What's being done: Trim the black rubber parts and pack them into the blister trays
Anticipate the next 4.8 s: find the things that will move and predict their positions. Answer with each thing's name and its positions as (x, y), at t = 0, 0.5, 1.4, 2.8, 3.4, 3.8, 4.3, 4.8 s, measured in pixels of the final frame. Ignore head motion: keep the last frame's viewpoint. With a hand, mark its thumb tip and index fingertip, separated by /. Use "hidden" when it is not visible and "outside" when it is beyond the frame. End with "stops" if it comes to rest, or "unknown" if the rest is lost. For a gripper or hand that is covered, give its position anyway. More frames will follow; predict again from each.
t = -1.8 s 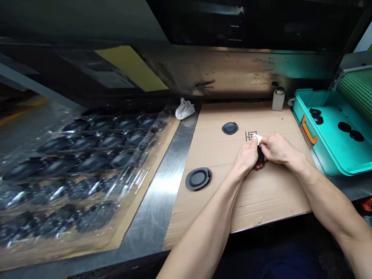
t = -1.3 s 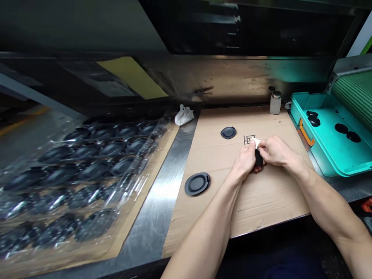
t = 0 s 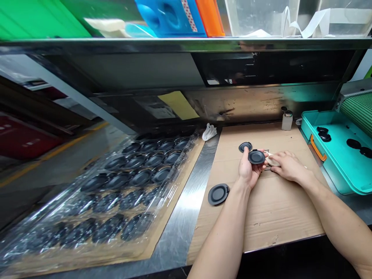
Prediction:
black round rubber cap: (256, 157) (260, 156) (258, 159) (264, 157) (259, 158) (256, 155) (260, 156) (265, 156)
cream half-round sponge: (273, 159) (271, 147) (267, 157) (279, 152) (279, 152) (276, 152) (280, 147) (277, 152)
white cloth-wrapped trimming knife: (291, 163) (301, 172) (301, 172) (268, 162) (270, 169) (285, 179) stops
left hand: (247, 147)/(263, 150) (253, 150)/(261, 146) (255, 151)/(263, 150) (258, 151)/(268, 149) (252, 151)/(261, 149) (252, 150)/(258, 147) (258, 148)/(259, 145) (273, 159)/(255, 141)
right hand: (273, 163)/(270, 156) (264, 162)/(262, 156) (267, 164)/(263, 160) (267, 162)/(266, 164) (272, 169)/(276, 173) (275, 159)/(275, 155) (279, 154)/(278, 151) (275, 158)/(276, 153)

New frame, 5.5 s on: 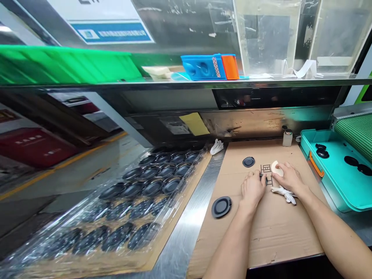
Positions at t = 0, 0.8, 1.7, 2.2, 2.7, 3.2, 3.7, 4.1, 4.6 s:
black round rubber cap: (262, 177) (203, 201) (226, 203) (221, 203) stops
black round rubber cap: hidden hidden hidden outside outside (311, 151) (258, 167) (259, 168) (264, 171)
white cloth-wrapped trimming knife: (285, 194) (285, 194) (285, 194) (285, 194) (285, 194) (285, 194) (285, 194) (272, 170) (273, 165)
left hand: (266, 175)/(263, 176) (216, 198)/(212, 196) (234, 209)/(234, 193) (242, 193)/(239, 178) outside (317, 148)/(313, 145) (253, 159)/(259, 159) (253, 161)/(261, 158) (260, 162)/(266, 162)

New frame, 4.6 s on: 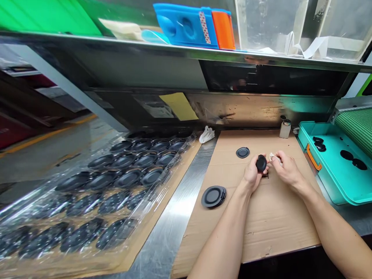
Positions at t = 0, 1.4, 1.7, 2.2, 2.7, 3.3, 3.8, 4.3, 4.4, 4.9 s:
black round rubber cap: (261, 164) (267, 175) (267, 175) (267, 173) (268, 176) (254, 164) (261, 161) stops
cream half-round sponge: (274, 158) (274, 158) (274, 158) (274, 158) (274, 158) (275, 160) (266, 157) (274, 152) (276, 152) (264, 167)
white cloth-wrapped trimming knife: (273, 157) hidden hidden hidden hidden (301, 182) stops
left hand: (257, 154)/(264, 154) (265, 162)/(270, 178) (265, 162)/(271, 177) (264, 162)/(269, 175) (264, 162)/(269, 177) (251, 159)/(262, 160) (254, 155)/(263, 154) stops
right hand: (273, 158)/(272, 161) (269, 167)/(269, 170) (270, 167)/(270, 170) (268, 167)/(268, 169) (269, 167)/(268, 169) (275, 160)/(278, 164) (263, 165)/(263, 158) (269, 160)/(268, 155) (274, 156)/(275, 149) (261, 171)/(262, 160)

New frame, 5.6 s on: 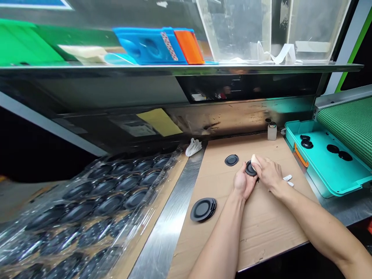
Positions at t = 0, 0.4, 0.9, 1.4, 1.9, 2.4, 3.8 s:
black round rubber cap: (251, 168) (251, 166) (254, 167) (255, 167) (247, 166) (242, 162) (253, 163)
cream half-round sponge: (255, 160) (257, 170) (261, 169) (260, 158) (267, 161) stops
left hand: (245, 162)/(254, 158) (247, 162)/(254, 156) (249, 162)/(257, 160) (249, 161)/(257, 159) (239, 161)/(248, 158) (231, 158)/(248, 156) (263, 165)/(251, 153)
right hand: (253, 167)/(254, 159) (258, 166)/(256, 164) (260, 166)/(258, 165) (258, 160)/(260, 159) (269, 158)/(271, 158) (272, 159)/(274, 162) (271, 159)/(273, 162)

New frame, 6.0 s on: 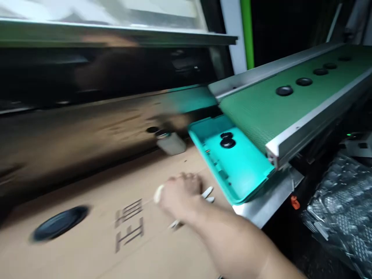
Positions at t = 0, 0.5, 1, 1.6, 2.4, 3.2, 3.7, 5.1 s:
black round rubber cap: (284, 91) (288, 93) (179, 141) (108, 220) (122, 220) (126, 217) (119, 220) (113, 223)
cream half-round sponge: (159, 194) hidden hidden (27, 253) (48, 236) (56, 253) (32, 270) hidden
white cloth-wrapped trimming knife: (201, 200) (201, 200) (201, 200) (201, 200) (201, 200) (201, 200) (201, 200) (137, 193)

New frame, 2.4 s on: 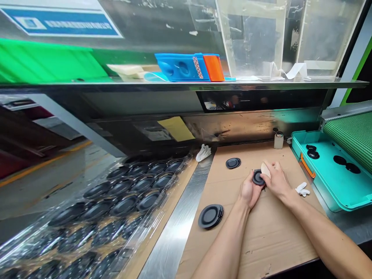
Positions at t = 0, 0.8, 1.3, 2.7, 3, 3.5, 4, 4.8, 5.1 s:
black round rubber cap: (259, 177) (260, 176) (257, 176) (256, 177) (262, 181) (267, 184) (266, 185) (248, 177) (249, 176)
cream half-round sponge: (266, 169) (267, 178) (262, 180) hidden (274, 170) stops
white cloth-wrapped trimming knife: (301, 190) (301, 190) (301, 190) (267, 166) hidden hidden hidden (268, 176) (268, 184)
left hand: (253, 169)/(260, 168) (256, 169)/(263, 168) (255, 170)/(262, 169) (248, 168)/(263, 170) (256, 167)/(267, 178) (265, 167)/(272, 186) (267, 170)/(271, 186) (245, 172)/(257, 170) (245, 171)/(257, 170)
right hand: (263, 175)/(264, 161) (264, 174)/(265, 173) (262, 175)/(263, 174) (267, 167)/(264, 169) (263, 175)/(262, 178) (270, 178)/(270, 183) (270, 179)/(272, 185) (271, 179)/(267, 180) (272, 186)/(269, 188)

